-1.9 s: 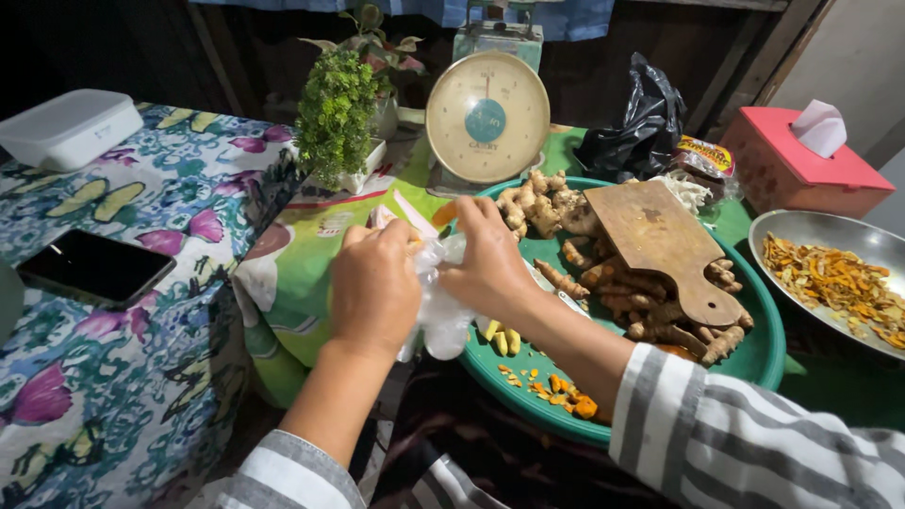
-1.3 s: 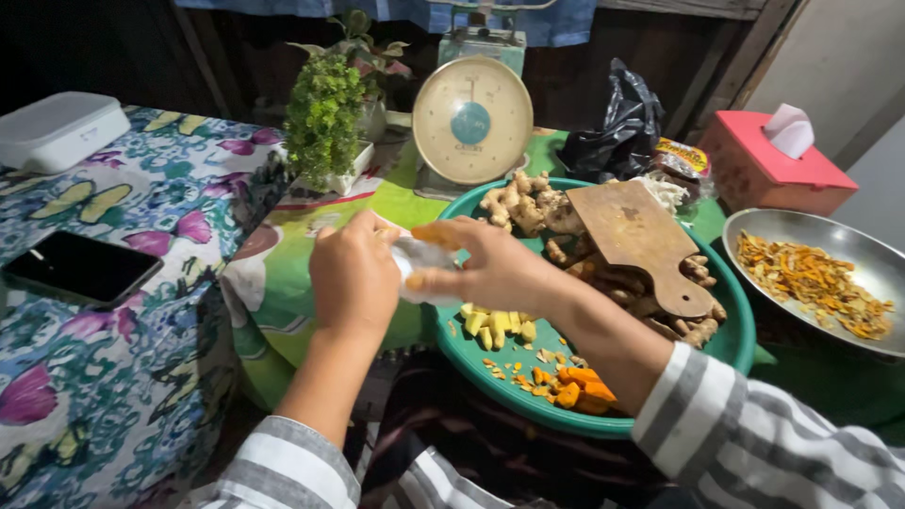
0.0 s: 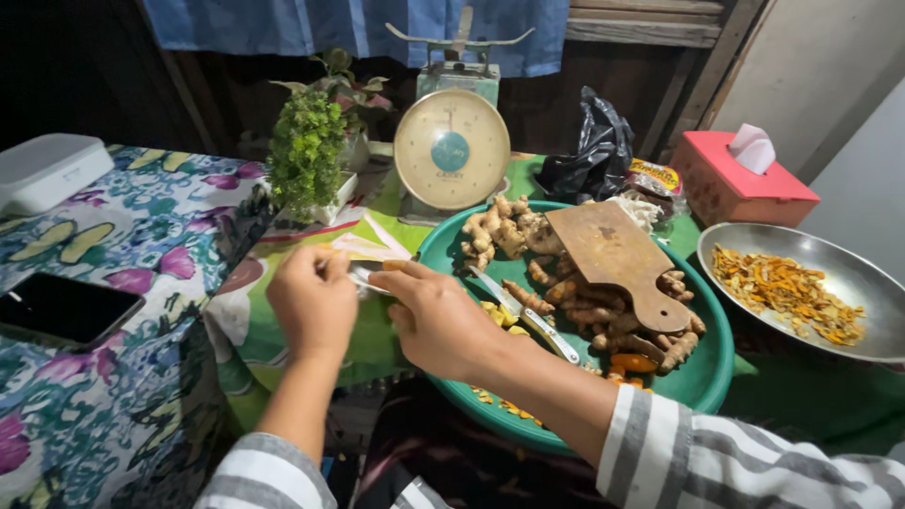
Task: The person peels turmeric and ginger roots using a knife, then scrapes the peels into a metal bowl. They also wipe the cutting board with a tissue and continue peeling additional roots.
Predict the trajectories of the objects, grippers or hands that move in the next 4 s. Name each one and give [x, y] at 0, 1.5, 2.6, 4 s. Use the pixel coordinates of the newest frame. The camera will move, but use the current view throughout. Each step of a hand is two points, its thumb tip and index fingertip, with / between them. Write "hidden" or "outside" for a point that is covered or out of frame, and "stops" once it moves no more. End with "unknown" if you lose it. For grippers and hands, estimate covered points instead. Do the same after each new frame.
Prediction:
pink Kharisma glove box: [358, 250] [351, 262] [347, 288] [347, 288]
crumpled white tissue: [638, 211] [638, 211] [638, 211] [622, 181]
left hand: [340, 259]/[333, 258] [327, 260]/[336, 256] [587, 252]/[565, 217] [593, 164]/[600, 173]
right hand: [406, 311]/[375, 280] [481, 248]/[473, 243] [631, 223]/[636, 236] [642, 191]/[636, 183]

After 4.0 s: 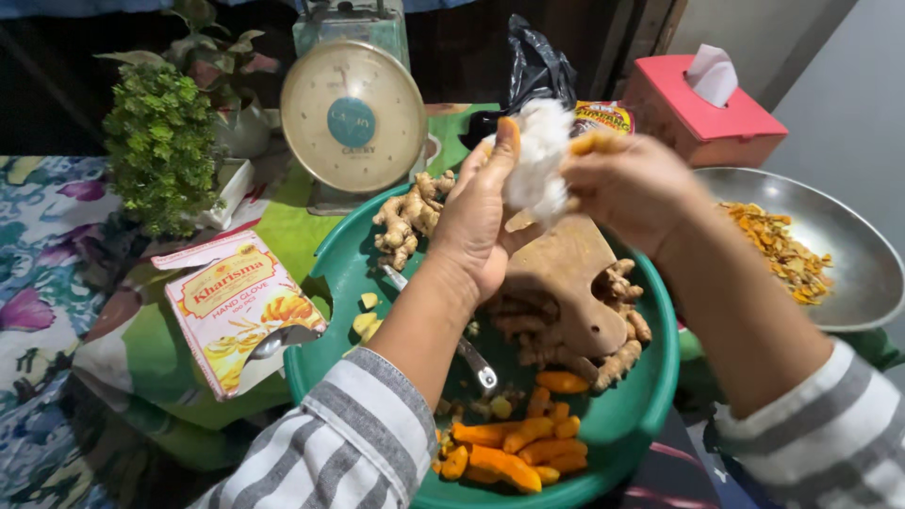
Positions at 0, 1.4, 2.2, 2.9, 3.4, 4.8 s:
crumpled white tissue: [537, 158] [442, 306] [478, 302] [459, 289] [454, 327] [460, 303]
left hand: [496, 140]/[514, 146] [430, 254]/[473, 268] [466, 265]/[502, 266] [422, 242]/[441, 249] [451, 280]/[467, 279] [448, 274]/[461, 269]
right hand: [566, 165]/[559, 155] [438, 318]/[427, 300] [484, 258]/[469, 267] [454, 309]/[437, 281] [450, 297]/[459, 253] [481, 279]/[476, 260]

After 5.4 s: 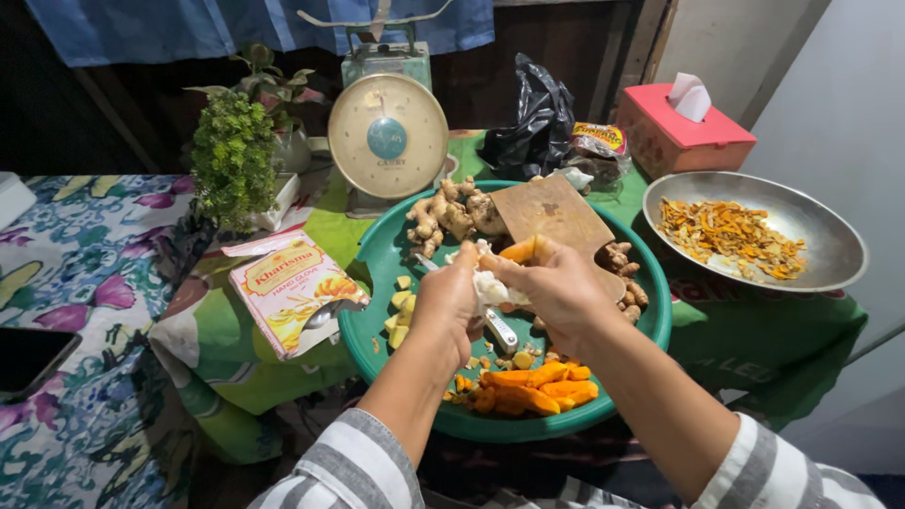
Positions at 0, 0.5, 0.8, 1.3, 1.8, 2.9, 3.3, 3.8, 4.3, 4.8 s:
crumpled white tissue: [486, 279] [519, 262] [529, 269] [636, 172] [574, 181] stops
steel kitchen knife: [489, 318] [489, 318] [489, 318] [489, 318] [489, 318] [489, 318] [489, 318] [489, 318] [489, 292] [542, 366]
small ginger piece: hidden hidden hidden hidden hidden [621, 143] [621, 148] [494, 303] [442, 310] [470, 319]
left hand: [468, 246]/[487, 267] [507, 243]/[520, 247] [525, 257]/[524, 273] [541, 233]/[535, 199] [521, 228]/[512, 201] [521, 233]/[521, 220] [528, 258]/[532, 249] [492, 316]/[492, 312] [434, 313]/[437, 303] [464, 325]/[455, 310]
right hand: [491, 260]/[490, 261] [512, 242]/[517, 227] [538, 239]/[530, 252] [647, 154]/[628, 145] [599, 170]/[588, 175] [622, 140]/[614, 129] [628, 155]/[619, 140] [528, 299]/[519, 302] [493, 315]/[490, 293] [525, 328]/[500, 302]

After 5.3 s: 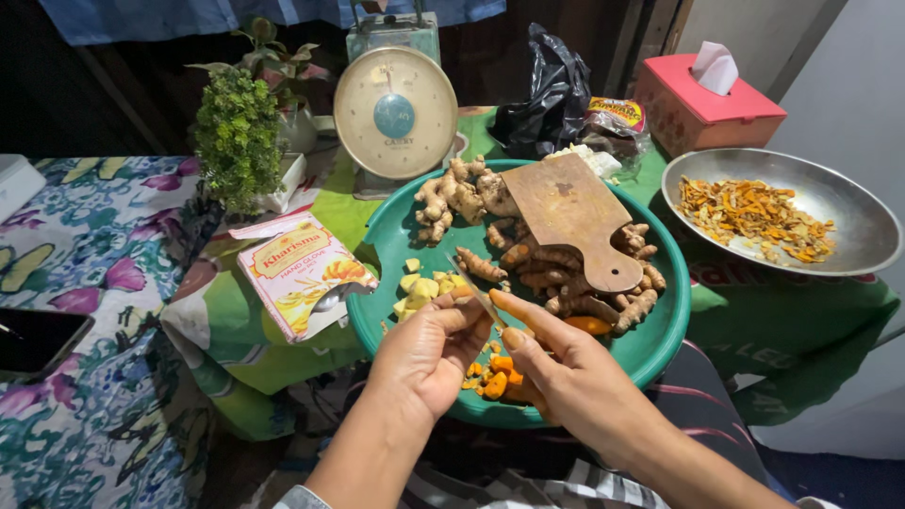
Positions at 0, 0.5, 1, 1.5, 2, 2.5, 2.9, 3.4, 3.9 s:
steel kitchen knife: [502, 324] [509, 315] [536, 360] [558, 334] [508, 316] [545, 365] [550, 344] [528, 364] [491, 320]
left hand: [469, 308]/[469, 290] [474, 302]/[475, 283] [476, 300]/[474, 279] [475, 287]/[473, 271] [472, 287]/[465, 275] [484, 303]/[485, 288] [472, 301]/[475, 282] [458, 314]/[456, 291] [467, 314]/[464, 297]
right hand: [503, 333]/[490, 300] [506, 329]/[496, 305] [507, 304]/[505, 315] [538, 292]/[524, 296] [512, 317]/[491, 288] [508, 301]/[491, 303] [543, 292]/[531, 314] [497, 330]/[480, 305] [495, 326]/[482, 301]

